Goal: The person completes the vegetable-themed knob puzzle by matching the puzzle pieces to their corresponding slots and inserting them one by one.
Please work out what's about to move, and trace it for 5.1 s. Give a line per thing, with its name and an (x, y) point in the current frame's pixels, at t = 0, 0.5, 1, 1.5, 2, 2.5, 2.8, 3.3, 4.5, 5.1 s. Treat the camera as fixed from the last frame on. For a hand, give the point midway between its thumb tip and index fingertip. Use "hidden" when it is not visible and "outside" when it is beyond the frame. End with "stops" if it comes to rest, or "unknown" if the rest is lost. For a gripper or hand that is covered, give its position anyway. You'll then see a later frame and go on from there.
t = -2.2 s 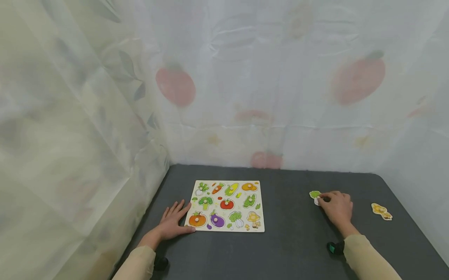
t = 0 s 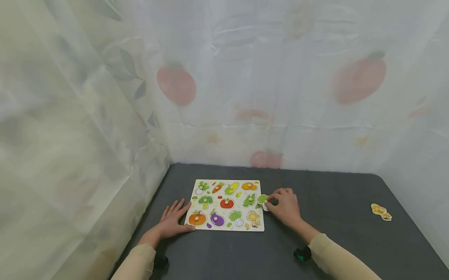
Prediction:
green and white cabbage puzzle piece: (264, 201) (246, 211) (238, 216) stops
right hand: (262, 203) (244, 214) (236, 218) (233, 220) (232, 220) (232, 220) (233, 221) (233, 220) (324, 201) (383, 211)

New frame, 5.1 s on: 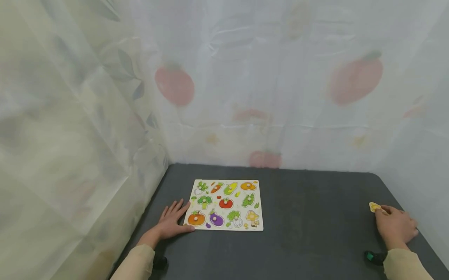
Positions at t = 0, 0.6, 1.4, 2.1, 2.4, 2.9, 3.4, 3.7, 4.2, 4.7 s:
yellow mushroom puzzle piece: (377, 208) (376, 208) (376, 208) (374, 207) (351, 200) (303, 197) (274, 205) (265, 209) (255, 216) (254, 218)
right hand: (381, 210) (383, 212) (384, 212) (380, 210) (353, 202) (302, 197) (271, 205) (261, 210) (252, 217) (249, 219)

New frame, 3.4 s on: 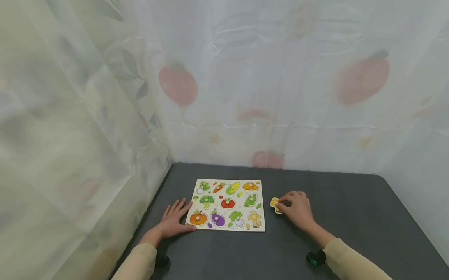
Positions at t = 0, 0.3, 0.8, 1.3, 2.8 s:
yellow mushroom puzzle piece: (276, 205) (267, 210) (257, 217) stops
right hand: (274, 206) (263, 211) (254, 217) (251, 219) (249, 220)

